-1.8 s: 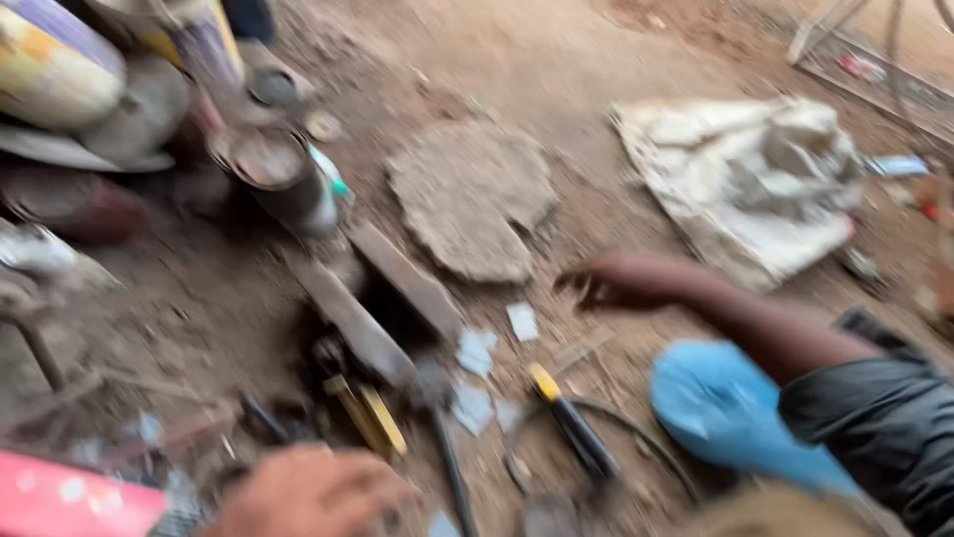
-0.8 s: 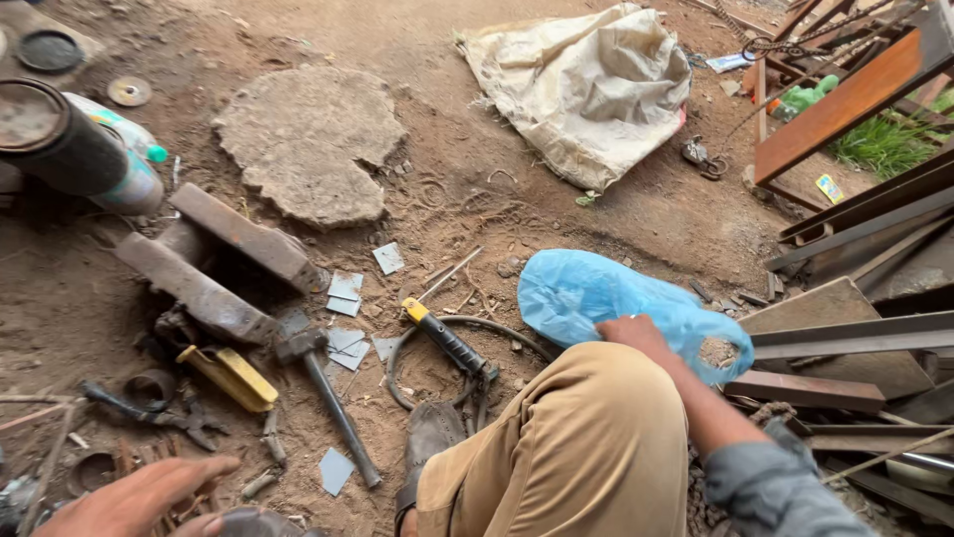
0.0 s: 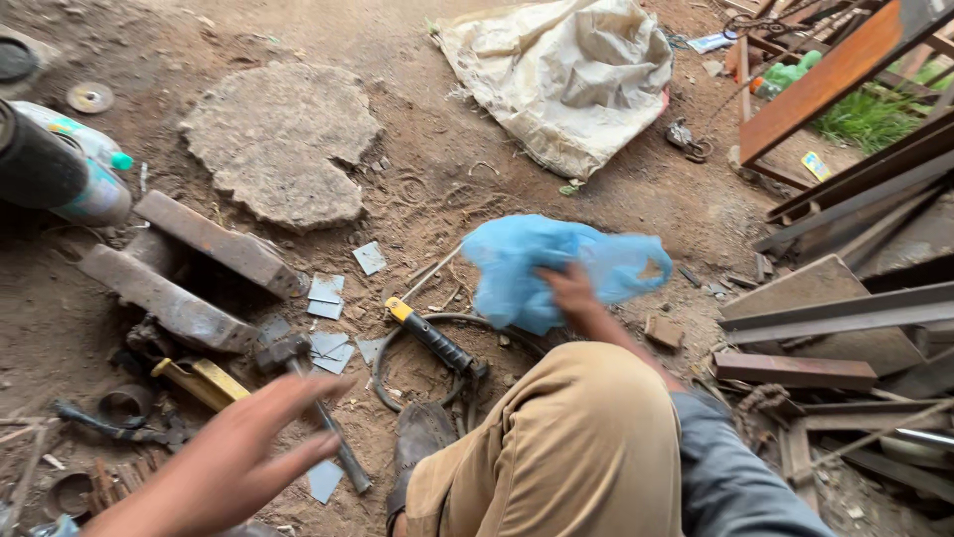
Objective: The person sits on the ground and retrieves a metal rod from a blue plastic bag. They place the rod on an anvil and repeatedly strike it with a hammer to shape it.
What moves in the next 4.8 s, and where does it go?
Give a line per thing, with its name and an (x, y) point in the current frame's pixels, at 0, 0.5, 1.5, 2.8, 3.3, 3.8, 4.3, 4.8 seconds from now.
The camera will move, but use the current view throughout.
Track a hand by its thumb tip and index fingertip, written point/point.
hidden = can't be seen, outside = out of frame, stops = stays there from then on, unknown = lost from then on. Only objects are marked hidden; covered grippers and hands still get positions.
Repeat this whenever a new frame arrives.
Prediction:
blue plastic bag: (555, 268) (503, 291) (532, 306) (554, 292) (513, 295) stops
left hand: (330, 448)/(347, 384) (467, 289)/(446, 272) (475, 333)/(480, 290) (503, 358)/(512, 319) outside/(205, 480) outside outside outside
right hand: (521, 254)/(518, 243) (438, 337)/(442, 312) (590, 311)/(596, 306) (499, 271)/(506, 261) (531, 279)/(534, 266) (451, 322)/(444, 304) (473, 338)/(461, 314) (527, 334)/(512, 306)

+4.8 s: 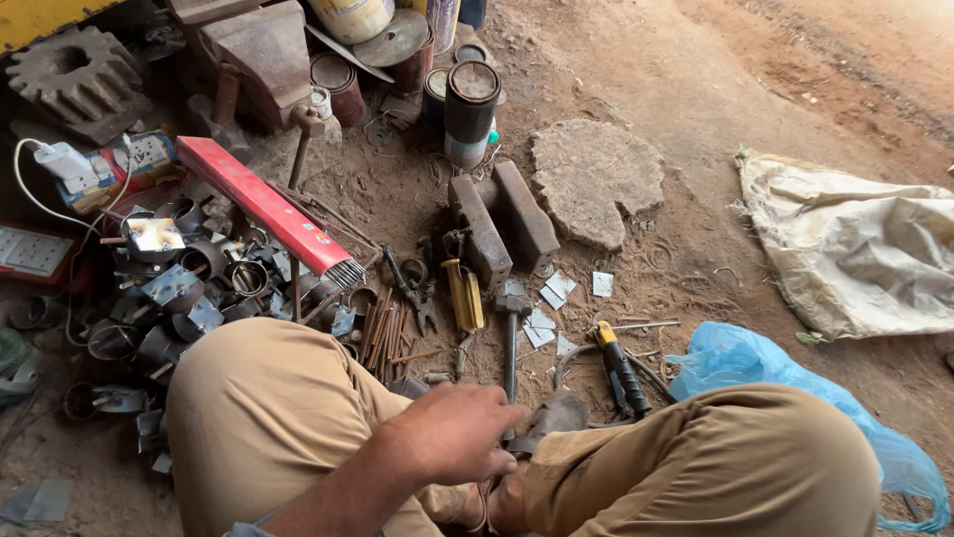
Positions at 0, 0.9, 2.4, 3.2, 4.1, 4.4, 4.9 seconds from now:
bunch of shiny metal rings: hidden (747, 349) (509, 326) (507, 345) (502, 345) (499, 345) (504, 333)
left hand: (513, 477)/(515, 428) (602, 361)/(592, 336) (516, 346)/(479, 274) (507, 352)/(487, 288) (504, 338)/(485, 294) (509, 337)/(478, 300) (509, 338)/(499, 301)
right hand: (731, 438)/(725, 405) (741, 377)/(734, 313) (521, 355)/(496, 299) (514, 377)/(496, 320) (511, 372)/(490, 319) (511, 373)/(490, 321) (510, 363)/(495, 308)

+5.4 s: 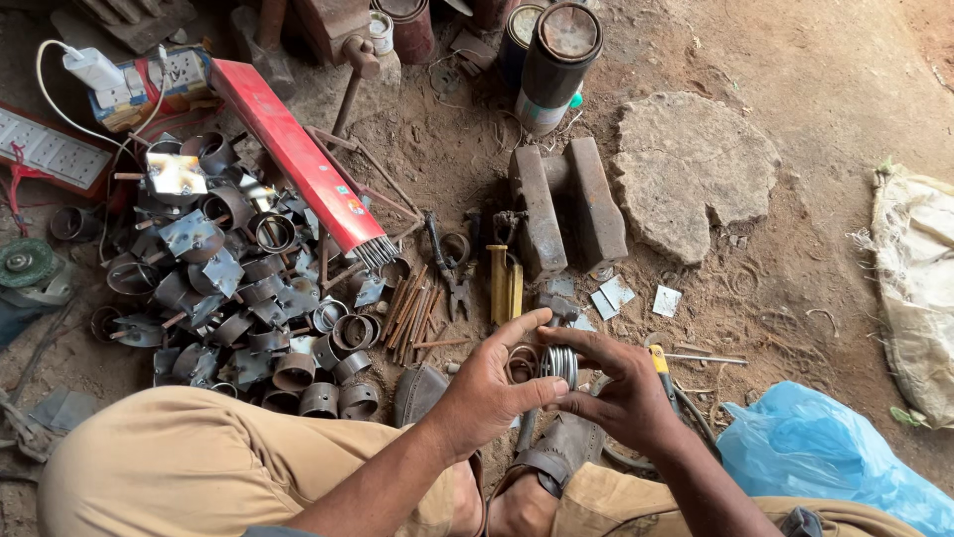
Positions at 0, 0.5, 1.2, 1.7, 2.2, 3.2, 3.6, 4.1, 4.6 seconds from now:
bunch of shiny metal rings: (558, 367) (555, 366) (546, 362) (546, 367) (541, 357) (545, 376) (553, 366) (552, 380) (538, 379)
left hand: (563, 385)/(549, 315) (560, 371)/(551, 313) (558, 370)/(547, 307) (565, 372)/(547, 305) (567, 372)/(538, 301) (524, 415)/(533, 287) (557, 394)/(535, 285) (545, 351)/(526, 295) (507, 315)/(543, 307)
right hand: (549, 407)/(548, 329) (546, 410)/(550, 328) (550, 409)/(547, 327) (552, 417)/(547, 331) (549, 416)/(550, 321) (542, 409)/(533, 344) (551, 396)/(548, 333) (538, 415)/(533, 342) (529, 405)/(520, 343)

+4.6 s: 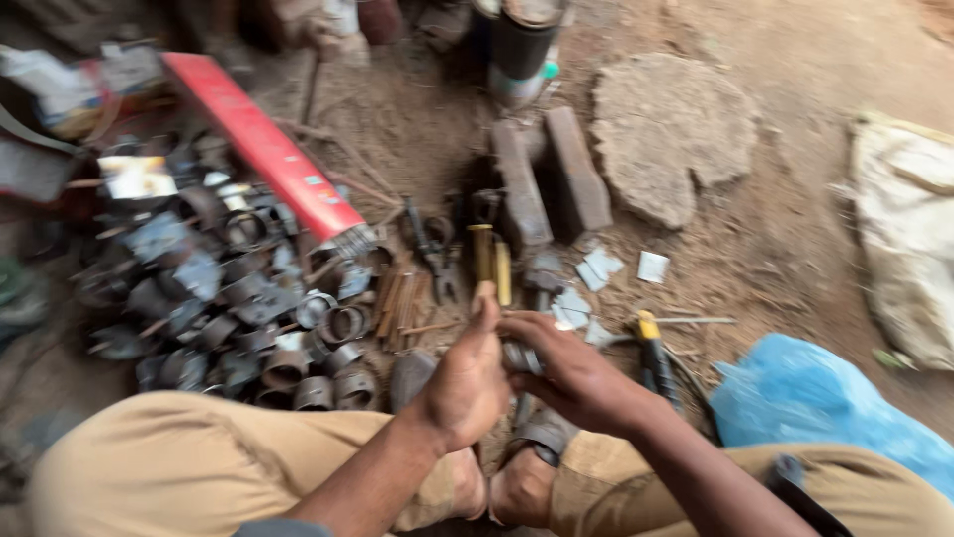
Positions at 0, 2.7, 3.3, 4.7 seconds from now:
left hand: (480, 295)/(522, 285) (434, 305)/(435, 307) (480, 274)/(480, 265) (474, 265)/(494, 259)

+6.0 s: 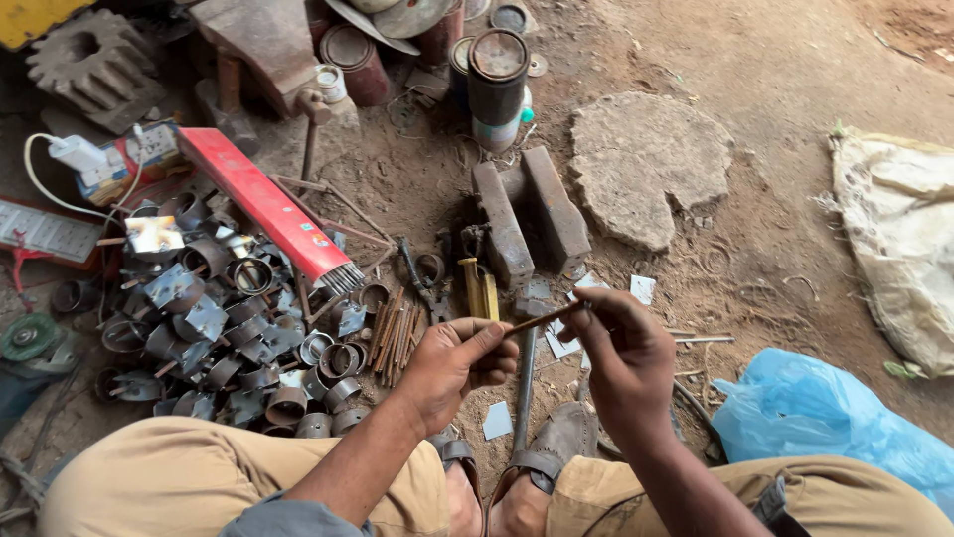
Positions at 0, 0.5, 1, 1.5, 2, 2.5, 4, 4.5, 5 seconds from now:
short rusty metal rod: (543, 319) (536, 303) (517, 240) (509, 230) (508, 234) (510, 247) (522, 251) stops
hammer with dark metal handle: (526, 376) (526, 376) (526, 376) (526, 376) (534, 361) (583, 323) (558, 273) (570, 279) (578, 288)
left hand: (497, 328)/(512, 332) (513, 347)/(528, 345) (521, 261)/(520, 260) (506, 244)/(497, 252) (487, 204)/(504, 197) (506, 232)/(514, 226) (515, 232)/(519, 227) stops
right hand: (579, 320)/(577, 296) (601, 293)/(603, 265) (607, 287)/(605, 280) (517, 376)/(542, 383) (522, 378)/(534, 387) (587, 364)/(579, 371) (561, 284)/(565, 304) (575, 295)/(580, 320) (583, 301)/(586, 328)

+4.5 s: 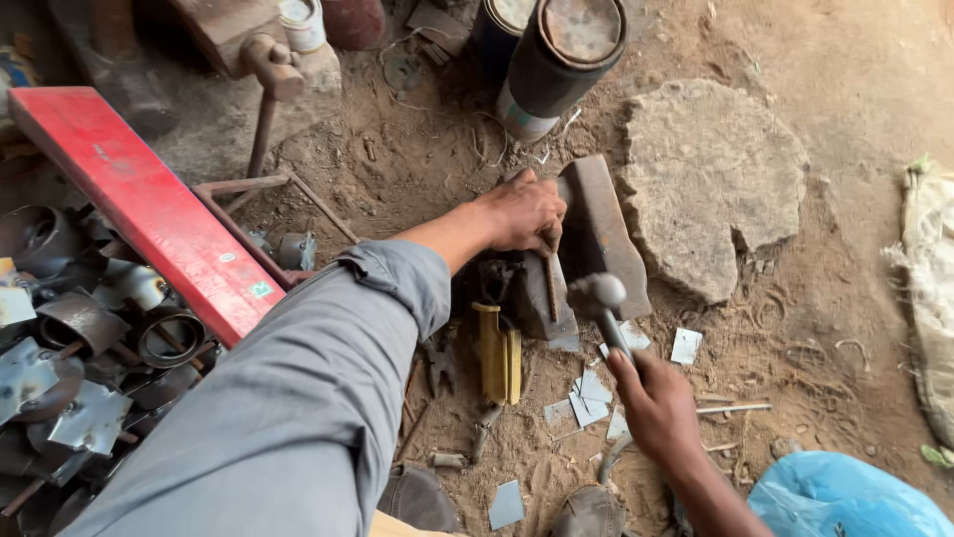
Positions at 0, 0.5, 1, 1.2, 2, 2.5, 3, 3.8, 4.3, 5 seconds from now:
short rusty metal rod: (550, 283) (547, 277) (556, 280) (556, 279) (573, 329) (525, 447) stops
hammer with dark metal handle: (617, 343) (623, 353) (610, 303) (601, 307) (708, 479) (691, 457) (689, 458) (685, 444) (677, 439) (661, 386)
left hand: (544, 261)/(550, 254) (546, 252)/(553, 245) (555, 255)/(560, 248) (554, 256)/(561, 249) (556, 293)/(559, 292) (449, 380)/(454, 371) (391, 364)/(409, 355) (540, 259)/(550, 254) (542, 264)/(549, 261) (553, 271)/(555, 266)
right hand: (615, 357)/(615, 385) (622, 363)/(619, 393) (605, 316)/(600, 335) (603, 315)/(601, 342) (703, 485)/(694, 514) (684, 467)/(675, 490) (682, 464)/(668, 482) (680, 451)/(666, 469) (672, 449)/(662, 464) (653, 406)/(647, 416)

